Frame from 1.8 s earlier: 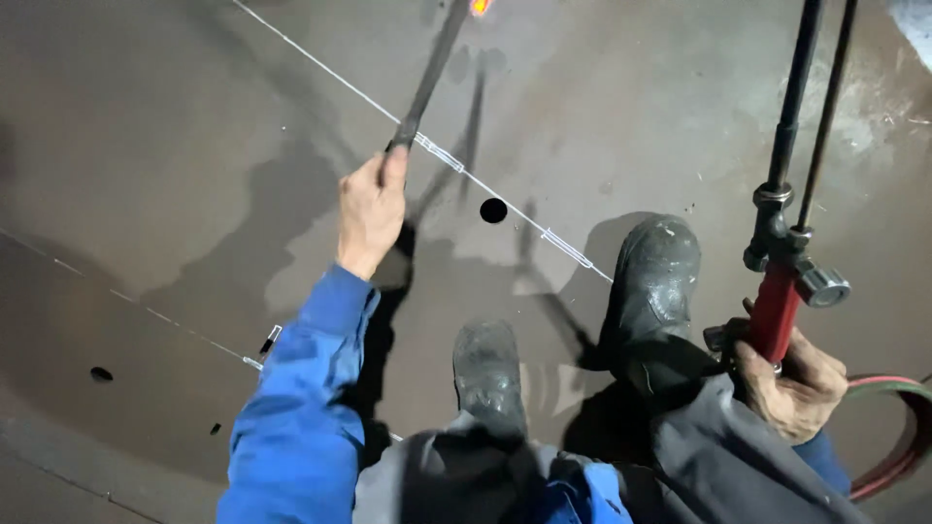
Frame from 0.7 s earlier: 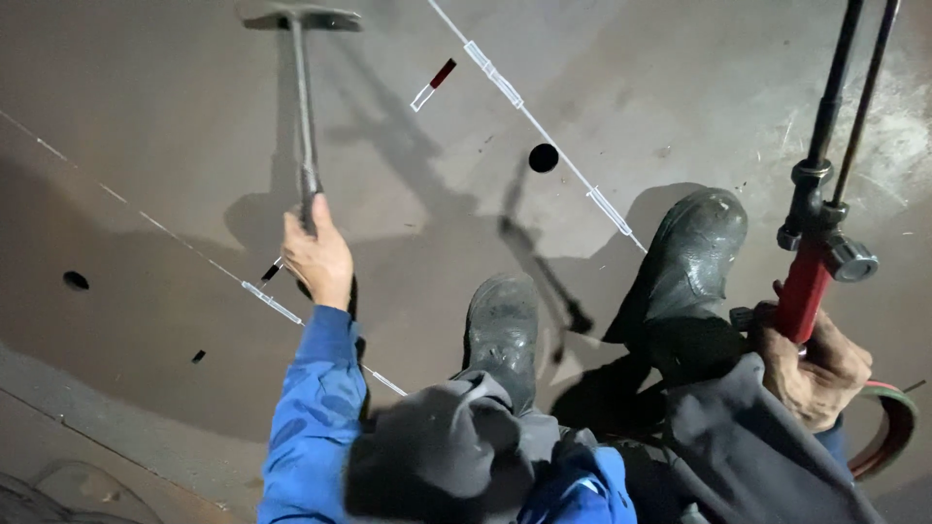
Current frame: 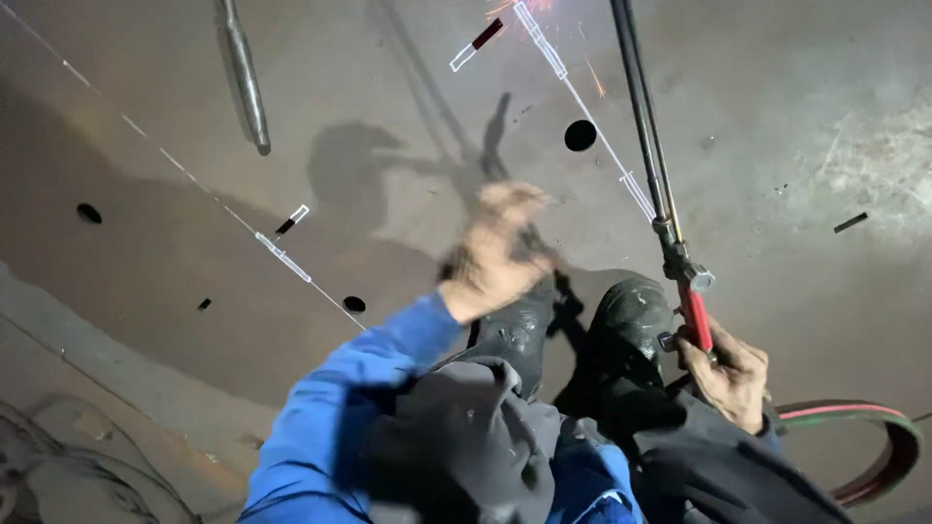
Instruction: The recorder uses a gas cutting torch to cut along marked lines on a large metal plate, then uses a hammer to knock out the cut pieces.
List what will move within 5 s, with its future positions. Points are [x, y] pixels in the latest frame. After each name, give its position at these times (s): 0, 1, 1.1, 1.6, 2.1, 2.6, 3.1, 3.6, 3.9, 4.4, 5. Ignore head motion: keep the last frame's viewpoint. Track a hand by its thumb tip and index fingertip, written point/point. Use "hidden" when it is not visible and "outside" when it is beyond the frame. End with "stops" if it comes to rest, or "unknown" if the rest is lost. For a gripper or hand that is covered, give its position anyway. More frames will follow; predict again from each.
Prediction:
gas cutting torch with red handle: [667, 233] [569, 217] [566, 215] [562, 222] [567, 217] [563, 220] [549, 210] [544, 211] [546, 208] [546, 202] [549, 199]
left hand: [555, 252]/[537, 202] [605, 284]/[608, 246] [603, 285]/[606, 248] [600, 288]/[601, 252] [602, 282]/[603, 249] [601, 278]/[599, 243] [594, 265]/[589, 231] [586, 268]/[580, 237] [586, 267]/[583, 236] [584, 265]/[584, 237] [585, 259]/[581, 226]
right hand: [684, 342]/[697, 312] [634, 325]/[639, 297] [635, 325]/[640, 297] [628, 329]/[634, 296] [633, 326]/[639, 296] [628, 321]/[632, 294] [621, 305]/[622, 280] [616, 310]/[622, 283] [609, 315]/[619, 286] [605, 312]/[615, 287] [612, 306]/[620, 280]

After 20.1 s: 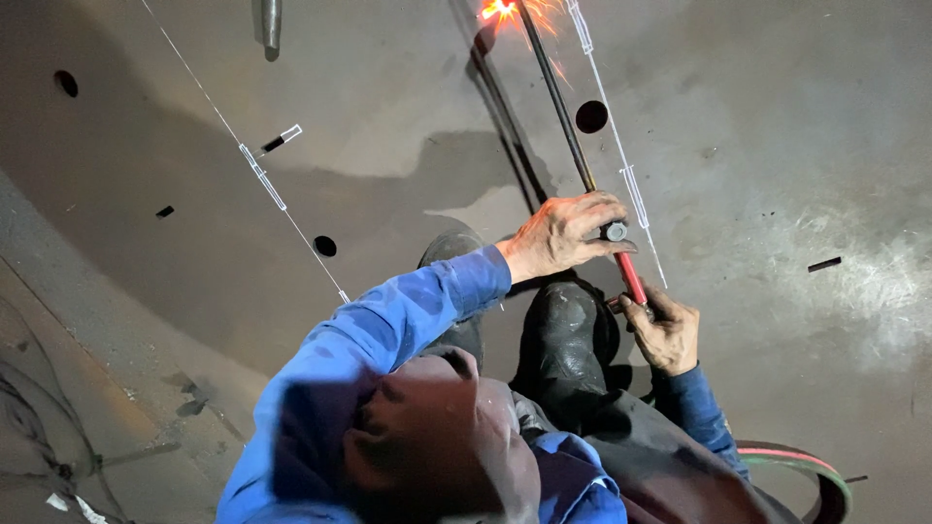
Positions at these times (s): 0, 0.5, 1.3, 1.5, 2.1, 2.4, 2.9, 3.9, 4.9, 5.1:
gas cutting torch with red handle: [590, 186] [587, 185] [583, 187] [582, 187] [584, 188] [586, 188] [593, 193] [787, 201] [815, 288] [815, 285]
metal chipping hammer: [271, 25] [271, 25] [271, 25] [271, 25] [271, 25] [271, 25] [271, 25] hidden [439, 38] [443, 43]
left hand: [625, 255]/[621, 216] [624, 254]/[619, 216] [622, 254]/[617, 219] [622, 255]/[618, 218] [625, 255]/[617, 222] [627, 256]/[619, 222] [628, 257]/[622, 225] [248, 7]/[200, 1] [392, 113]/[364, 128] [388, 116]/[364, 138]
right hand: [626, 301]/[633, 280] [625, 301]/[632, 278] [626, 301]/[633, 277] [625, 301]/[632, 278] [626, 301]/[635, 279] [626, 302]/[634, 280] [633, 305]/[638, 281] [717, 304]/[709, 293] [774, 321]/[772, 307] [766, 322]/[761, 313]

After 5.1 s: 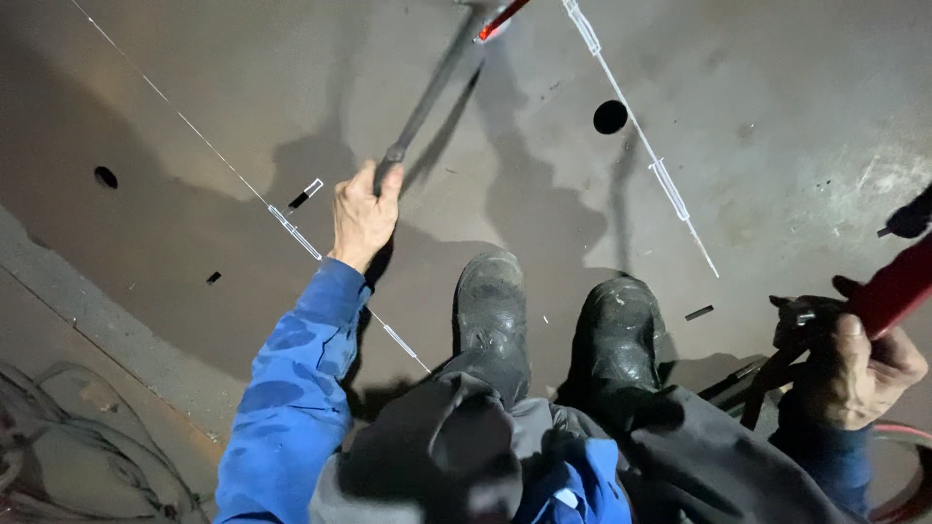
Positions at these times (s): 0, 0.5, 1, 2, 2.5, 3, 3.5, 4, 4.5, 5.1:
gas cutting torch with red handle: [903, 277] [840, 205] [791, 190] [691, 234] [634, 205] [581, 177] [532, 152] [466, 160] [463, 171] [462, 167]
metal chipping hammer: [431, 95] [374, 82] [336, 103] [185, 396] [181, 244] [196, 118] stops
left hand: [396, 168]/[378, 191] [372, 156]/[367, 184] [357, 125]/[347, 121] [245, 425]/[268, 428] [221, 283]/[220, 281] [357, 223]/[313, 160] [466, 237]/[439, 159] [473, 229]/[459, 176] [469, 224]/[457, 188] [469, 228]/[458, 190]
right hand: [844, 325]/[838, 313] [789, 321]/[786, 319] [758, 318]/[757, 315] [684, 264]/[686, 247] unknown

